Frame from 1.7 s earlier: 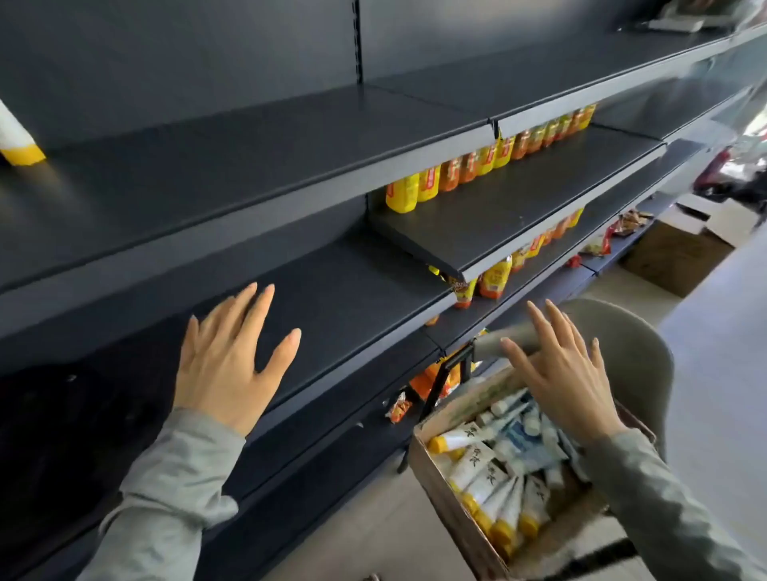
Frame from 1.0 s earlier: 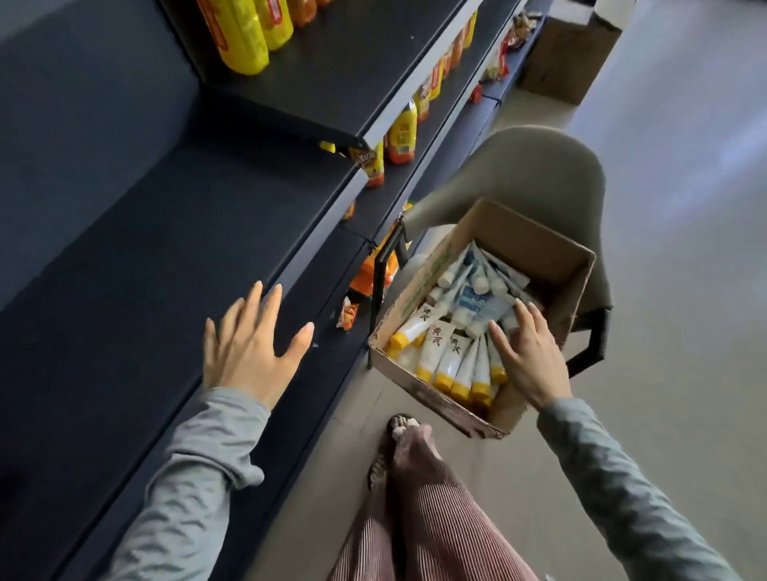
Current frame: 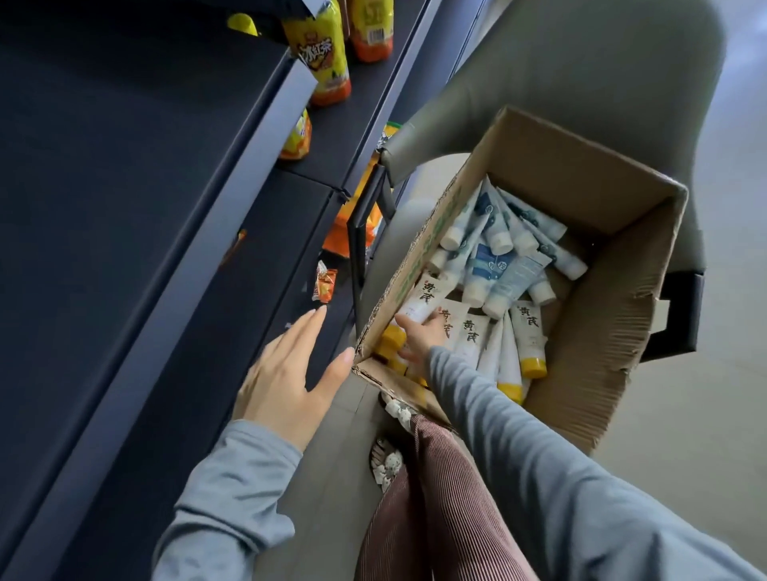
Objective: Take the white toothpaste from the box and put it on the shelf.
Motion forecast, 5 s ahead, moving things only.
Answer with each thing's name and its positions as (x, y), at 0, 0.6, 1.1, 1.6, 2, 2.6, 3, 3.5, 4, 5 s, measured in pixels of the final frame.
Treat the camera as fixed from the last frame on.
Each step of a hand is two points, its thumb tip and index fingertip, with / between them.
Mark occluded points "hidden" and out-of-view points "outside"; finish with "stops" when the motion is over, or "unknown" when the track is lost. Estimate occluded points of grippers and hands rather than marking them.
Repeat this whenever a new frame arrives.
white tube with yellow cap: (413, 311) (450, 292) (407, 310) (370, 314) (346, 312) (338, 317) (289, 299) (7, 348) hidden hidden
white tube with yellow cap: (448, 323) (448, 323) (448, 323) (448, 323) (438, 339) (434, 330) (446, 304) (411, 285) hidden hidden
left hand: (346, 352)/(326, 297) (395, 321)/(376, 278) (419, 305)/(411, 290) (383, 308)/(378, 293) (353, 307)/(353, 291) (349, 326)/(344, 296) (298, 309)/(293, 266) (68, 360)/outside unknown
right hand: (394, 315)/(424, 312) (436, 313)/(445, 295) (401, 356)/(408, 307) (416, 336)/(425, 306) (420, 347)/(459, 314) (425, 341)/(445, 304) (436, 302)/(460, 267) (376, 344)/(440, 118) unknown

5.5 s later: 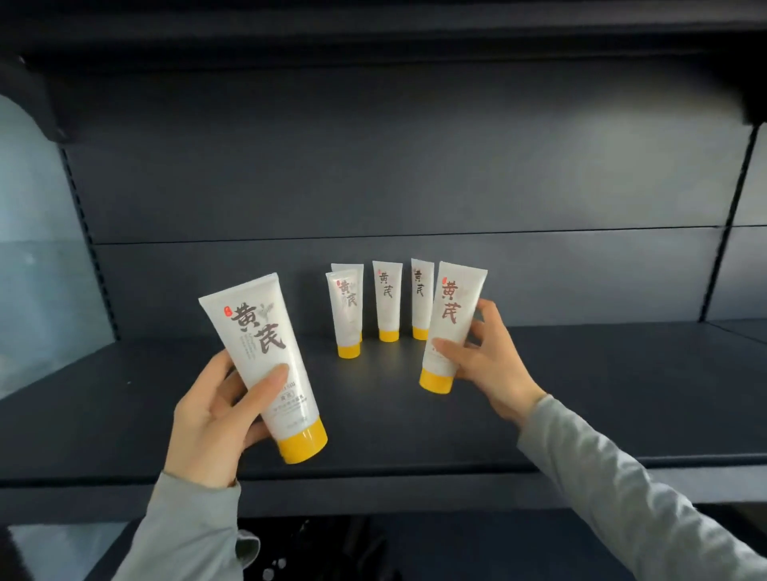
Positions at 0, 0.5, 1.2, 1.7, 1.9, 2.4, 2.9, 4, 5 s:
white tube with yellow cap: (268, 367) (216, 359) (256, 352) (350, 299) (396, 294) (400, 296) (440, 294) (419, 306) (490, 351)
white tube with yellow cap: (451, 326) (393, 304) (385, 306) (384, 300) (384, 300) (384, 300) (384, 300) (384, 300) hidden
left hand: (277, 381)/(273, 347) (228, 379)/(231, 340) (266, 372)/(263, 337) (369, 315)/(354, 291) (415, 315)/(398, 290) (423, 313)/(401, 289) (370, 339)/(339, 301) (336, 358)/(313, 317) outside
right hand: (435, 342)/(453, 310) (387, 318)/(395, 289) (375, 322)/(392, 302) (406, 316)/(413, 280) (400, 346)/(414, 292) (396, 343)/(416, 282) (426, 314)/(448, 280) (419, 325)/(439, 300) outside

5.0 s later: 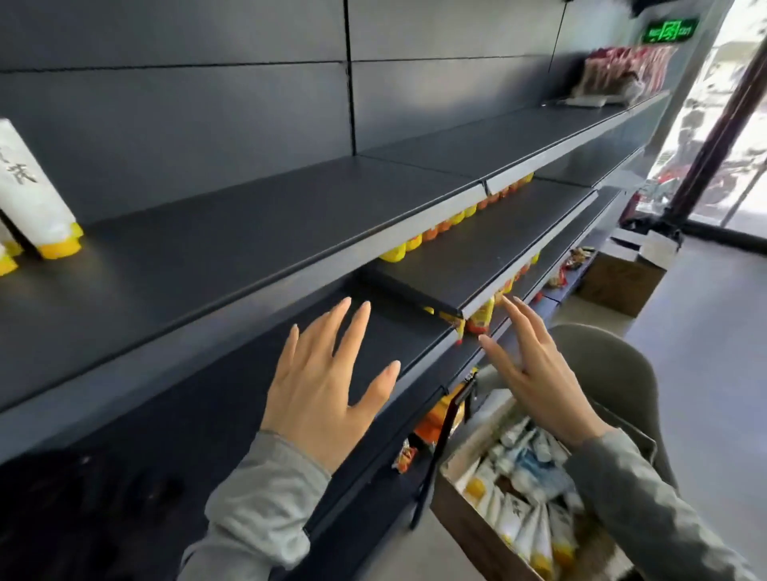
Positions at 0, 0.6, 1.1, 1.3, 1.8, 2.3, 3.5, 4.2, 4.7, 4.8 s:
white tube with yellow cap: hidden (526, 537) (526, 537) (526, 537) (526, 537) (527, 535) (516, 466) (481, 455) (473, 453) (471, 452)
left hand: (394, 365)/(367, 304) (509, 404)/(470, 366) (473, 441)/(447, 407) (459, 447)/(436, 414) (477, 446)/(461, 419) (490, 440)/(479, 424) (527, 468)/(516, 466) (490, 456)/(488, 445) (482, 455)/(480, 444) (480, 453)/(478, 442)
right hand: (482, 338)/(498, 292) (611, 430)/(624, 395) (547, 464)/(578, 445) (531, 486)/(562, 473) (516, 508)/(550, 505) (522, 510)/(538, 505) (538, 447)/(541, 445) (499, 513)/(520, 513) (493, 511)/(526, 518) (496, 510)/(519, 517)

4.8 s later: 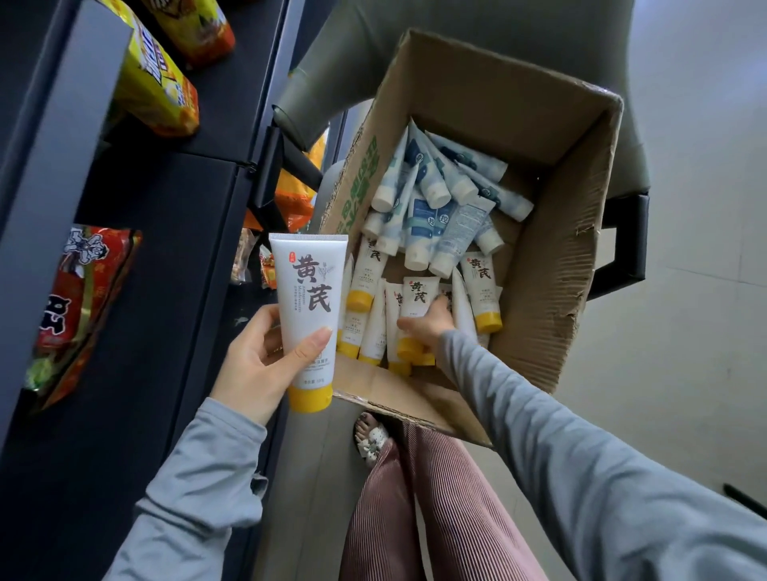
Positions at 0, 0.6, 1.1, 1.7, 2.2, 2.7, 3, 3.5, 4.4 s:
white tube with yellow cap: (309, 321) (61, 302) hidden hidden hidden hidden hidden hidden hidden
white tube with yellow cap: (416, 317) (423, 248) hidden hidden hidden hidden hidden hidden hidden
left hand: (323, 329)/(311, 307) (137, 317)/(67, 277) unknown
right hand: (395, 320)/(427, 301) (403, 264)/(422, 207) unknown

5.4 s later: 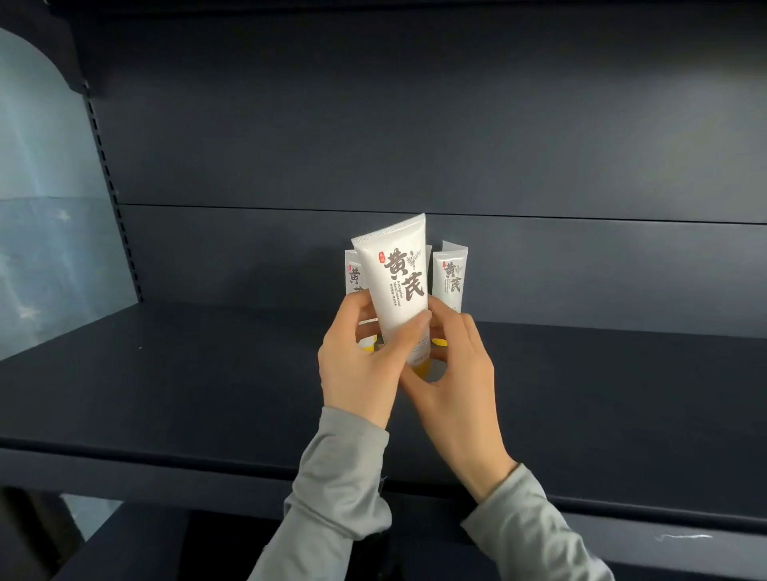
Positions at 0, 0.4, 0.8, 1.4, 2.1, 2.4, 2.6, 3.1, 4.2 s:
white tube with yellow cap: (399, 291) (434, 277) (407, 303) (404, 305) (406, 307) (406, 307) (406, 307) hidden hidden
left hand: (424, 316)/(399, 293) (336, 361)/(310, 311) (332, 378)/(312, 325) (325, 385)/(310, 331) (317, 393)/(308, 345) (323, 405)/(320, 349) (365, 416)/(349, 356) outside outside
right hand: (385, 350)/(414, 294) (409, 308)/(434, 279) (390, 329)/(415, 301) (387, 331)/(412, 306) (485, 355)/(506, 322) (603, 442)/(634, 382) (708, 507)/(737, 432) outside unknown

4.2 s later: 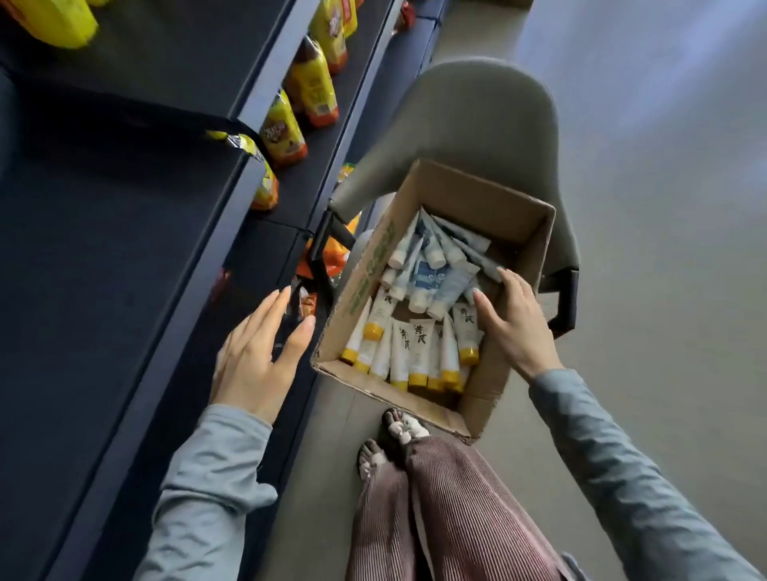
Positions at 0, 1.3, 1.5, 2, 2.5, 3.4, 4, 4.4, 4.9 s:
white tube with yellow cap: (449, 350) (432, 348) (405, 341) (367, 303) (341, 307) (353, 308) (331, 313) (291, 307) (119, 268)
white tube with yellow cap: (466, 333) (466, 333) (466, 333) (466, 333) (466, 333) (462, 320) (444, 349) (407, 328) (325, 251)
left hand: (307, 321)/(290, 278) (376, 331)/(376, 312) (374, 330)/(371, 312) (377, 318)/(368, 304) (354, 316)/(344, 309) (364, 315)/(353, 307) (342, 321)/(331, 309) (306, 318)/(293, 303) (187, 279)/(158, 254)
right hand: (474, 293)/(498, 268) (420, 357)/(436, 363) (394, 353)/(395, 355) (358, 339)/(379, 325) (395, 321)/(405, 308) (457, 335)/(470, 313) (433, 351)/(446, 350) (397, 344)/(405, 322) (324, 292)/(330, 224)

